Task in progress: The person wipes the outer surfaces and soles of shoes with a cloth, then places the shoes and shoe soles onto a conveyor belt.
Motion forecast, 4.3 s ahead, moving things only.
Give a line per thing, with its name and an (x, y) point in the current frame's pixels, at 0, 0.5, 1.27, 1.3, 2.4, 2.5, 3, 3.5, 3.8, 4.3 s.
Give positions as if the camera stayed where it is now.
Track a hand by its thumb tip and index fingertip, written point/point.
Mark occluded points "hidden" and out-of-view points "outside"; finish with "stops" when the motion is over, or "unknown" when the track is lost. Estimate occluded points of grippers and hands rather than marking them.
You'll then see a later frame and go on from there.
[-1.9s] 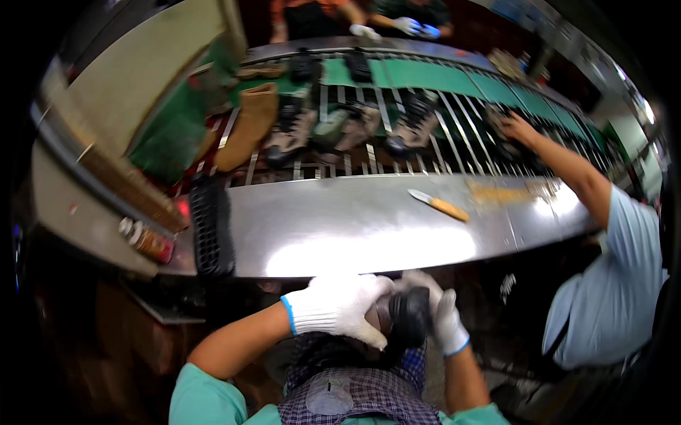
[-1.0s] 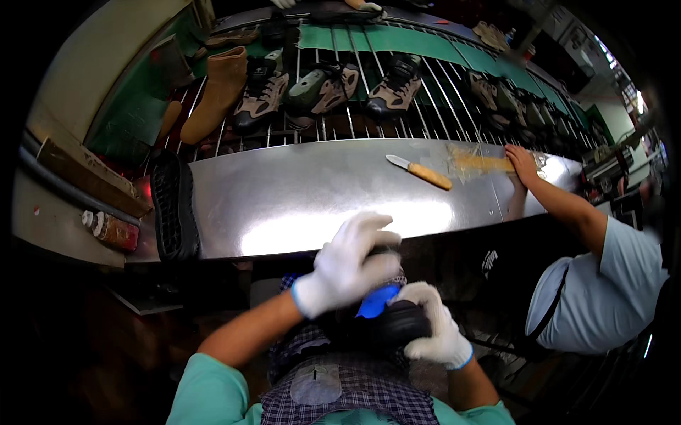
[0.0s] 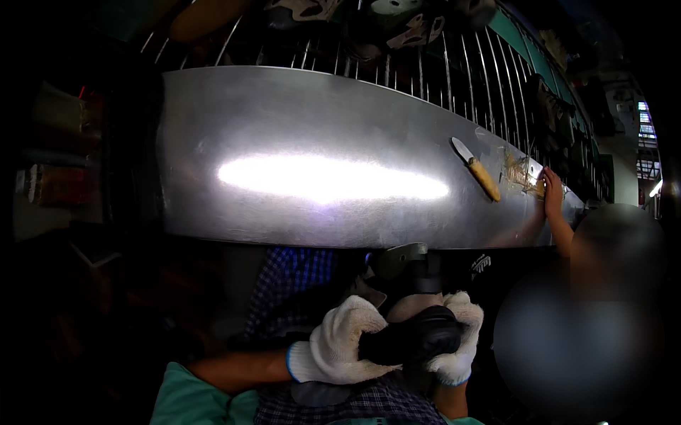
beige and black sneaker upper: (404, 285) (408, 292) (355, 366) (357, 365) (487, 237) (480, 242) (393, 249) (375, 251) (364, 225) (366, 206)
black rubber sole: (412, 338) (411, 340) (356, 409) (358, 408) (526, 183) (514, 189) (424, 193) (411, 210) (380, 168) (381, 161)
wooden-handled knife: (477, 169) (477, 169) (477, 169) (477, 169) (477, 169) (477, 169) (477, 169) (449, 161) (473, 212) (354, 230)
left hand: (404, 360)/(383, 325) (395, 359)/(373, 305) (373, 323)/(362, 336) (376, 324)/(365, 336) (474, 321)/(535, 275) (466, 323)/(516, 294) (403, 308)/(415, 304) (339, 217)/(387, 133) (322, 242)/(323, 135) (329, 232)/(335, 146)
right hand: (418, 375)/(446, 309) (426, 381)/(446, 308) outside/(361, 360) (348, 424)/(360, 355) (518, 264)/(545, 197) (523, 266)/(540, 204) (475, 267)/(494, 226) (456, 179)/(464, 158) (467, 225)/(477, 200) (337, 258)/(368, 239)

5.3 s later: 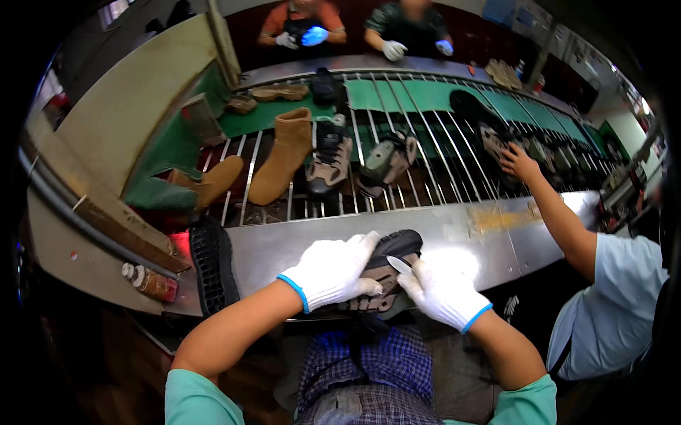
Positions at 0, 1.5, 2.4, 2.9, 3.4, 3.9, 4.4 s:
beige and black sneaker upper: (379, 280) (289, 270) (324, 287) (327, 281) (326, 286) (313, 295) (305, 289)
black rubber sole: (387, 246) (247, 241) (321, 258) (329, 254) (329, 255) (312, 263) (301, 259)
wooden-handled knife: (410, 273) (352, 330) (360, 303) (313, 299) (357, 280) (430, 253) (428, 257)
left hand: (376, 289)/(372, 235) (266, 284)/(262, 207) (316, 297)/(299, 249) (324, 291)/(317, 247) (325, 296)/(315, 249) (287, 331)/(252, 305) (296, 312)/(257, 285)
right hand: (402, 278)/(414, 264) (331, 328)/(330, 288) (360, 316)/(360, 288) (330, 308)/(347, 297) (362, 286)/(376, 284) (423, 263)/(435, 245) (368, 278)/(368, 240)

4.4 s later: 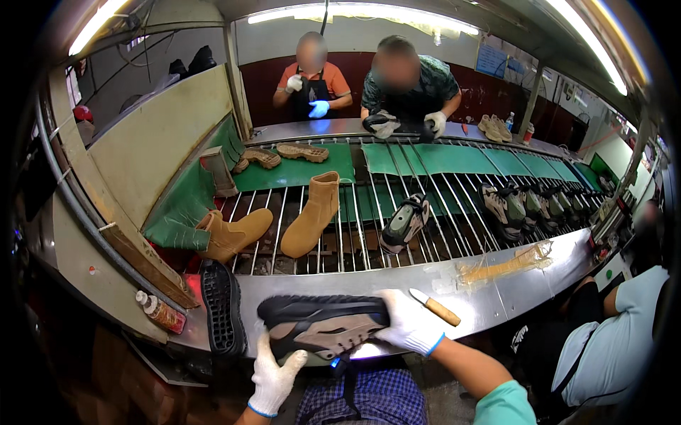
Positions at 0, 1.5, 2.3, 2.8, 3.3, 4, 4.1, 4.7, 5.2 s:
beige and black sneaker upper: (325, 333) (467, 205) (467, 205) (467, 205) hidden hidden hidden hidden hidden
black rubber sole: (322, 307) (452, 203) (452, 203) hidden hidden hidden hidden hidden hidden
beige and black sneaker upper: (405, 222) (377, 317) (401, 370) (400, 378) (395, 381) (406, 402) (406, 401) (386, 400) (385, 403)
black rubber sole: (222, 308) (222, 308) (222, 308) (229, 311) (287, 382) (366, 366) (361, 364) (355, 363) (354, 376)
left hand: (313, 354)/(277, 328) (339, 322)/(320, 297) (264, 267)/(257, 247) (234, 268)/(227, 253) (263, 332)/(266, 330) (365, 314)/(359, 323) (370, 315)/(363, 323) (377, 334)/(377, 344) (391, 350)/(383, 355)
right hand: (380, 328)/(382, 294) (402, 365)/(415, 323) (410, 375)/(410, 357) (417, 363)/(395, 356) (426, 359)/(392, 359) (424, 387)/(403, 384) (419, 388)/(398, 386) (406, 385)/(384, 383) (405, 383)/(380, 383)

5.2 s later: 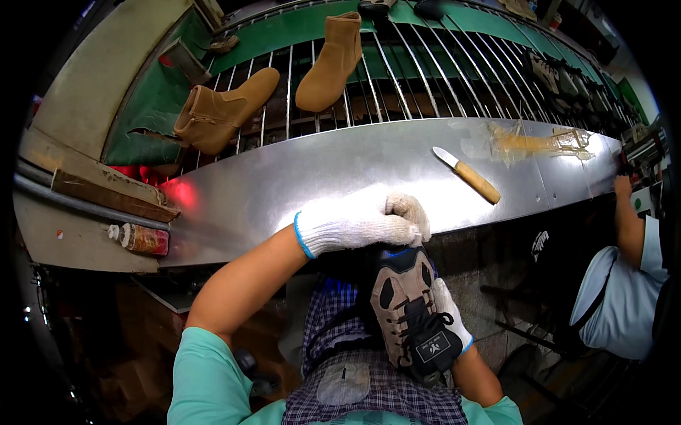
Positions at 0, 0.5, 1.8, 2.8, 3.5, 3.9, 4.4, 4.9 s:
beige and black sneaker upper: (412, 311) (412, 312) (383, 314) (434, 314) (448, 317) (443, 323) (414, 281) (355, 308)
black rubber sole: (369, 282) (365, 280) (367, 250) (398, 287) (438, 270) (437, 274) (388, 213) (396, 273)
left hand: (421, 237)/(407, 243) (423, 245)/(407, 244) (361, 265)/(361, 246) (404, 251)/(442, 238) (415, 280)/(452, 232) (410, 302)/(437, 240) (408, 284)/(379, 171) (333, 275)/(345, 221)
right hand: (434, 279)/(402, 279) (435, 280)/(404, 279) (413, 297)/(392, 291) (456, 300)/(431, 288) (476, 293)/(443, 284) (475, 293)/(442, 283) (441, 267)/(418, 261) (399, 305)/(398, 258)

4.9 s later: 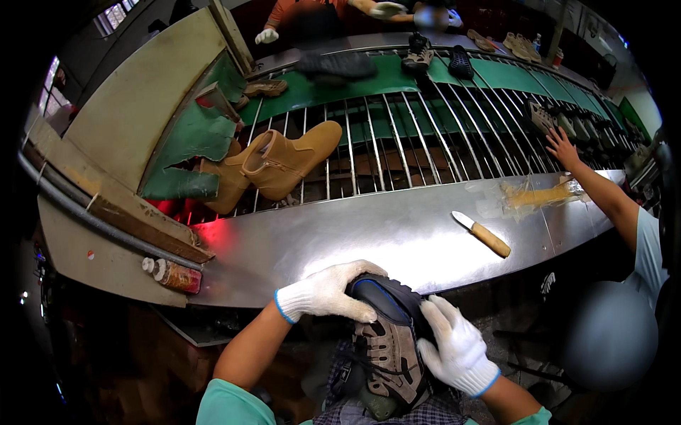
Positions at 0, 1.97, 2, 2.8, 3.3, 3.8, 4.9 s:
wooden-handled knife: (481, 234) (481, 234) (481, 234) (461, 227) (426, 343) (419, 330) (385, 250)
beige and black sneaker upper: (387, 348) (379, 346) (378, 347) (381, 365) (375, 359) (385, 347) (384, 367)
black rubber sole: (419, 319) (414, 321) (415, 321) (418, 330) (407, 316) (415, 308) (424, 343)
left hand: (369, 321)/(378, 275) (343, 255)/(365, 258) (345, 255)/(365, 258) (362, 329)/(372, 273) (356, 349)/(374, 285) (373, 338)/(388, 280) (363, 328)/(362, 300)
right hand: (424, 345)/(424, 307) (403, 347)/(407, 296) (403, 344)/(409, 292) (459, 254)/(463, 225) (442, 355)/(430, 321) (432, 345)/(406, 319) (379, 265)/(380, 242)

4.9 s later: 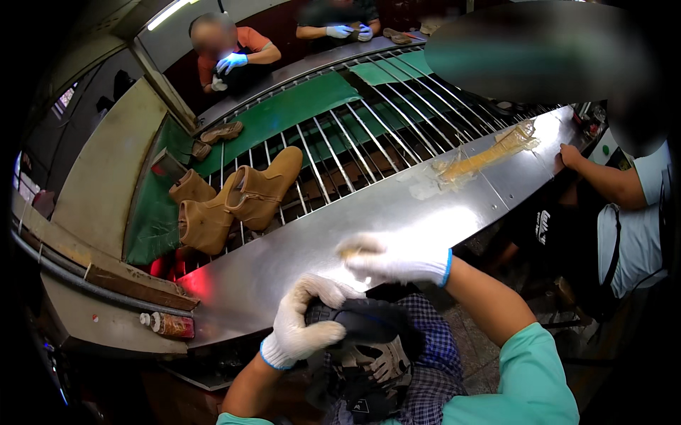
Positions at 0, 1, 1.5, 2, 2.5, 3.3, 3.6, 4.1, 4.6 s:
wooden-handled knife: (356, 253) (406, 199) stops
beige and black sneaker upper: (370, 359) (361, 320) (354, 332) (395, 316) (403, 308) (428, 312) (400, 311) (346, 362) (351, 362)
black rubber sole: (404, 327) (393, 306) (428, 321) (427, 335) (442, 339) (452, 343) (431, 330) (356, 396) (359, 396)
left hand: (338, 324)/(333, 299) (354, 346)/(349, 295) (353, 350)/(341, 302) (402, 306)/(397, 283) (424, 366)/(404, 345) (420, 364)/(391, 342) (376, 358)/(351, 304) (326, 320)/(346, 337) (329, 323)/(351, 337)
right hand: (348, 267)/(349, 247) (428, 293)/(398, 294) (453, 308)/(444, 305) (426, 365)/(424, 318) (432, 356)/(436, 328) (459, 337)/(462, 320) (422, 367)/(433, 320) (377, 401)/(375, 377) (385, 398)/(381, 369)

